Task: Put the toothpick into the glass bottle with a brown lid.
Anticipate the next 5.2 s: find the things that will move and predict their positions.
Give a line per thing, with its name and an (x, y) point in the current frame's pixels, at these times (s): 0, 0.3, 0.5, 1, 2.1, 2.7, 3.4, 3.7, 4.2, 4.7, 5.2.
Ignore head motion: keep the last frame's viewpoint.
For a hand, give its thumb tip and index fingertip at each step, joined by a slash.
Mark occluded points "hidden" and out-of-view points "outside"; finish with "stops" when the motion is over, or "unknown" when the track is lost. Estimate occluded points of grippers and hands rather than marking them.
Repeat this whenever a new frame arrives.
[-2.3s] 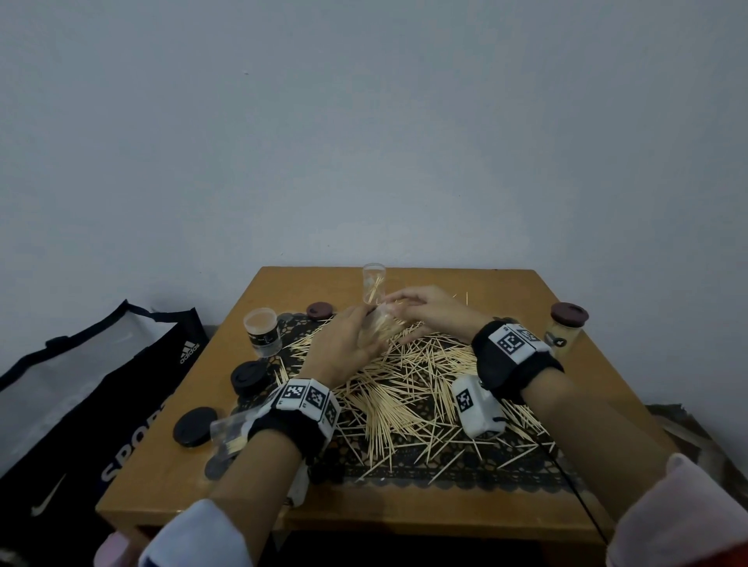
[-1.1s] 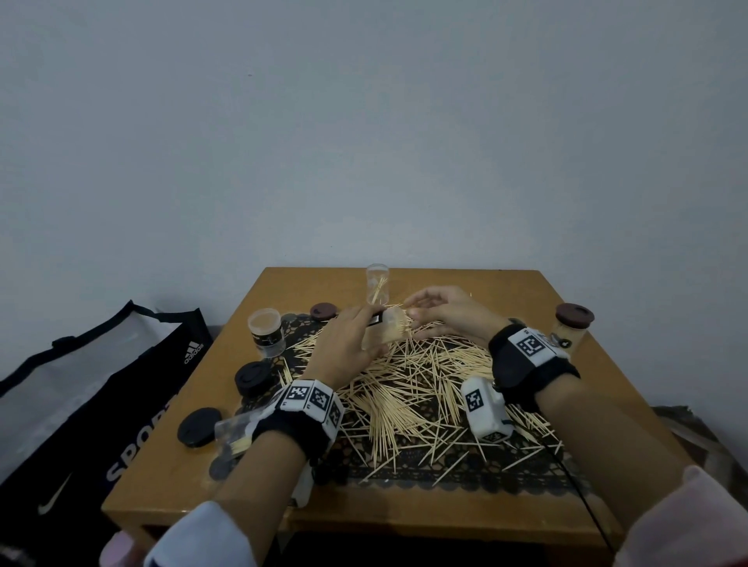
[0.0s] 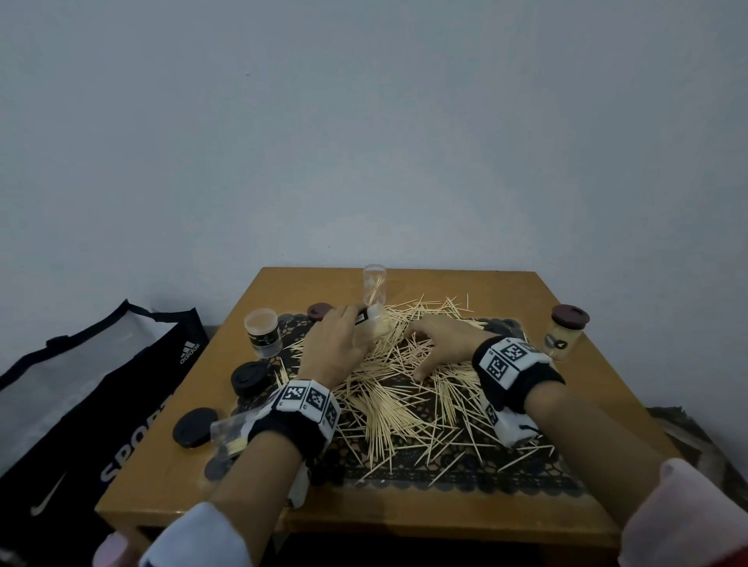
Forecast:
small bunch of toothpicks: hidden hidden hidden (407, 357) (405, 353) (402, 349) (402, 337) (410, 314) (398, 317) (402, 322) (400, 314)
left hand: (375, 340)/(362, 305) (376, 341)/(365, 306) (377, 343)/(366, 307) (379, 345)/(366, 310) (377, 346)/(366, 314) (378, 348)/(366, 314) (371, 339)/(357, 306) (360, 339)/(352, 307) (386, 346)/(374, 311) (387, 354)/(376, 315) (394, 349)/(378, 313)
right hand: (413, 375)/(404, 335) (415, 377)/(408, 342) (422, 386)/(407, 339) (419, 373)/(408, 343) (408, 365)/(414, 358) (406, 358)/(411, 352) (414, 340)/(418, 346) (424, 319)/(429, 328) (410, 316)/(411, 323) (402, 335)/(397, 318) (405, 320)/(396, 312)

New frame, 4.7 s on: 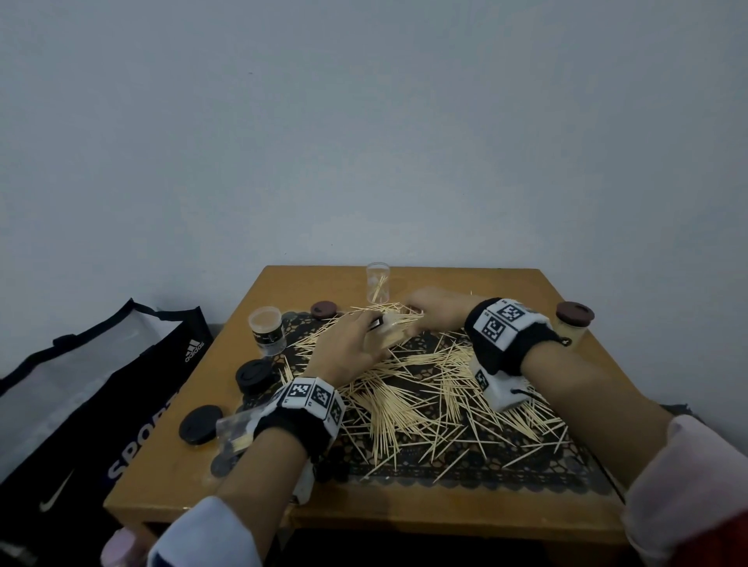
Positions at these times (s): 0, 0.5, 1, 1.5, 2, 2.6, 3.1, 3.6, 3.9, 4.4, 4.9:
left hand: (391, 351)/(380, 313) (398, 346)/(382, 311) (399, 340)/(381, 307) (399, 337)/(380, 311) (400, 336)/(381, 300) (398, 338)/(380, 299) (384, 344)/(382, 299) stops
right hand: (405, 333)/(400, 315) (408, 318)/(400, 310) (406, 313)/(396, 307) (406, 301)/(396, 293) (408, 298)/(399, 294) (391, 306)/(384, 286) (405, 341)/(395, 308) (413, 370)/(410, 344) (421, 375)/(415, 359) (417, 364)/(415, 356) (414, 349)/(416, 350)

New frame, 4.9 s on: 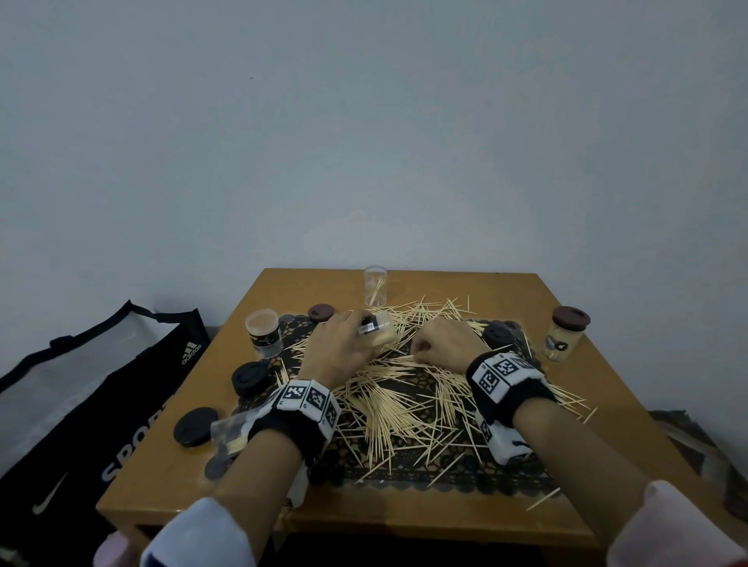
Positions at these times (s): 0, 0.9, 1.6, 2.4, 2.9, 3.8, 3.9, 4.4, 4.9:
clear toothpick bottle with black label: (376, 329) (389, 336) (387, 335) (394, 338) (367, 315) stops
small pinch of toothpicks: (406, 358) (407, 320) (410, 324) (407, 324) hidden hidden hidden hidden hidden
large bundle of toothpicks: (383, 413) (383, 413) (383, 413) (383, 413) (383, 413) (383, 392) (385, 385) (389, 377) (394, 368)
left hand: (381, 347)/(370, 314) (395, 357)/(388, 321) (396, 353)/(385, 322) (402, 358)/(392, 321) (377, 333)/(359, 307) (369, 336)/(350, 311) stops
right hand: (411, 352)/(413, 353) (404, 325)/(404, 316) (409, 330)/(396, 323) (405, 322)/(411, 320) (408, 313)/(400, 297) (385, 415)/(376, 365) (389, 405)/(379, 363) (395, 389)/(381, 357) (403, 377)/(401, 367)

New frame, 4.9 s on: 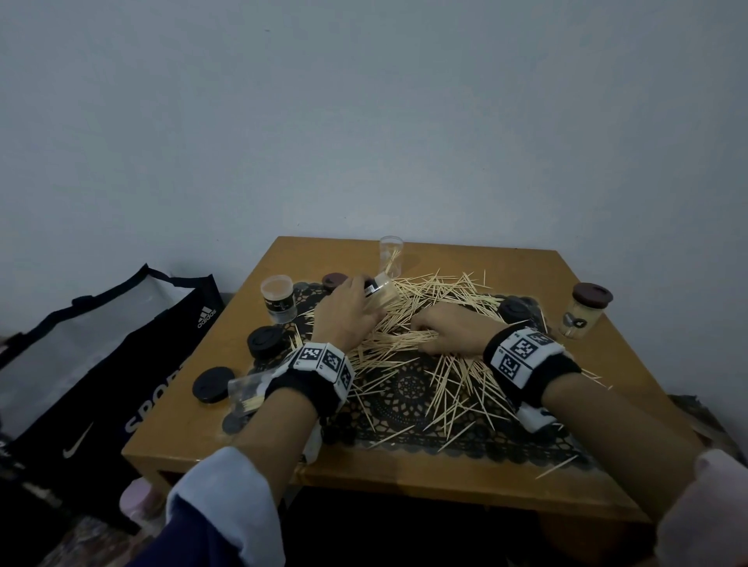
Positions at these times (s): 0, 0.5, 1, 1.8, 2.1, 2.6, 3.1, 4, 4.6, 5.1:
clear toothpick bottle with black label: (379, 290) (376, 283) (374, 280) (392, 292) (391, 290) (388, 289) (389, 286) (390, 286) (392, 287) (394, 292)
large bundle of toothpicks: (408, 338) (409, 315) (416, 296) (441, 238) (424, 249) (418, 254) (414, 247) (409, 263) (407, 269) (413, 278)
left hand: (386, 307)/(370, 279) (383, 301)/(366, 275) (381, 297)/(361, 272) (404, 310)/(388, 281) (406, 308)/(386, 282) (404, 304)/(382, 278) (407, 301)/(384, 276) (403, 304)/(383, 274) (406, 303)/(386, 271) (409, 311)/(393, 276)
right hand: (416, 347)/(414, 337) (424, 320)/(421, 315) (420, 297)/(419, 297) (432, 230)/(429, 232) (418, 239)/(409, 238) (414, 244)/(411, 245) (403, 245)/(392, 252) (406, 252)/(388, 255) (414, 251)/(393, 255) (422, 242)/(395, 249)

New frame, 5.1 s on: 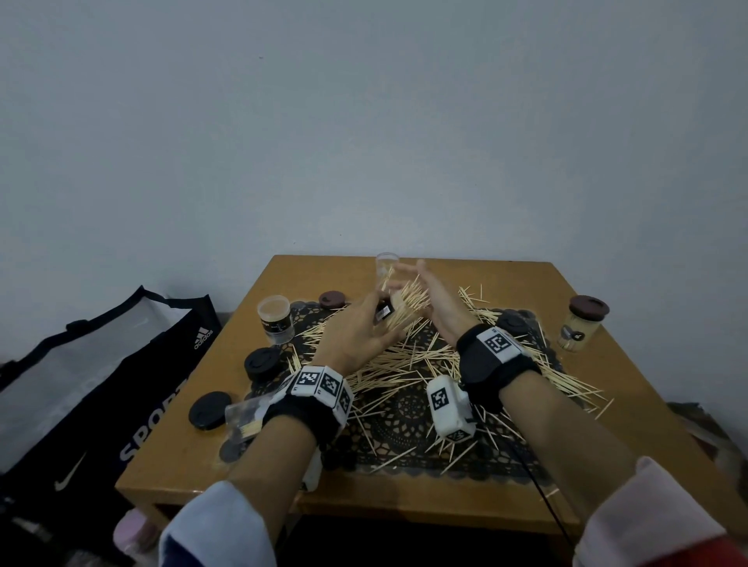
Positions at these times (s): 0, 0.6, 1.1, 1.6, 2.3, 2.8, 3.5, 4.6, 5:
left hand: (407, 329)/(390, 294) (407, 325)/(385, 296) (402, 324)/(381, 295) (404, 319)/(380, 296) (404, 323)/(383, 295) (400, 323)/(378, 292) (407, 325)/(384, 292) (388, 335)/(383, 287) (395, 330)/(384, 294)
right hand: (417, 259)/(391, 267) (402, 273)/(382, 276) (414, 302)/(401, 271) (403, 274)/(393, 242) (404, 260)/(399, 241) (404, 298)/(403, 290) (402, 296)/(397, 286) (399, 334)/(394, 296) (406, 308)/(397, 297)

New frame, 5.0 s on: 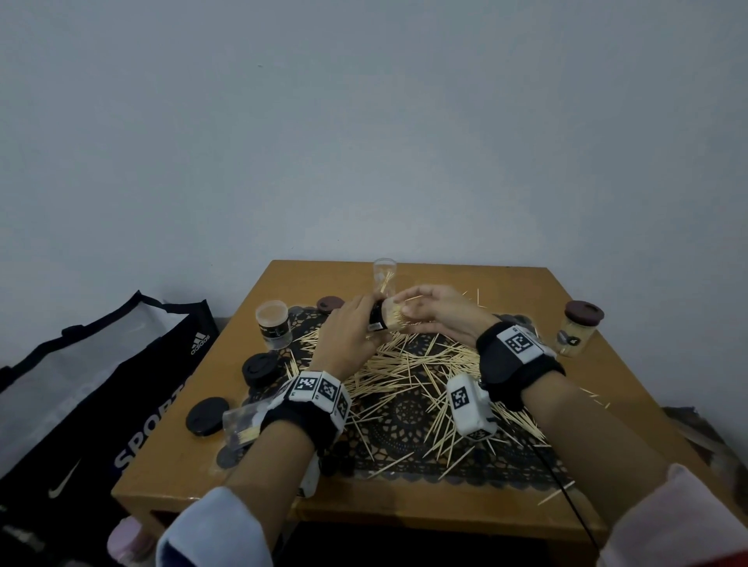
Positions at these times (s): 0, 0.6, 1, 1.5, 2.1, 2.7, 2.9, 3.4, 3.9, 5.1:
clear toothpick bottle with black label: (386, 314) (365, 304) (365, 306) (366, 307) (365, 306) (379, 314) stops
small bunch of toothpicks: hidden (385, 361) (390, 361) (390, 360) (406, 311) (394, 300) (390, 299) (397, 300) stops
left hand: (393, 336)/(382, 299) (364, 321)/(356, 293) (365, 324)/(356, 294) (368, 325)/(356, 296) (370, 324)/(356, 296) (385, 331)/(371, 300) (386, 330)/(370, 303) (389, 331)/(372, 300) (392, 330)/(374, 301) (399, 331)/(381, 304)
right hand: (404, 313)/(395, 302) (390, 387)/(373, 332) (392, 379)/(385, 359) (394, 363)/(393, 356) (416, 317)/(420, 326) (403, 294)/(395, 288) (399, 292)/(393, 288) (399, 305)/(392, 300) (409, 307)/(390, 295) (412, 300)/(390, 295)

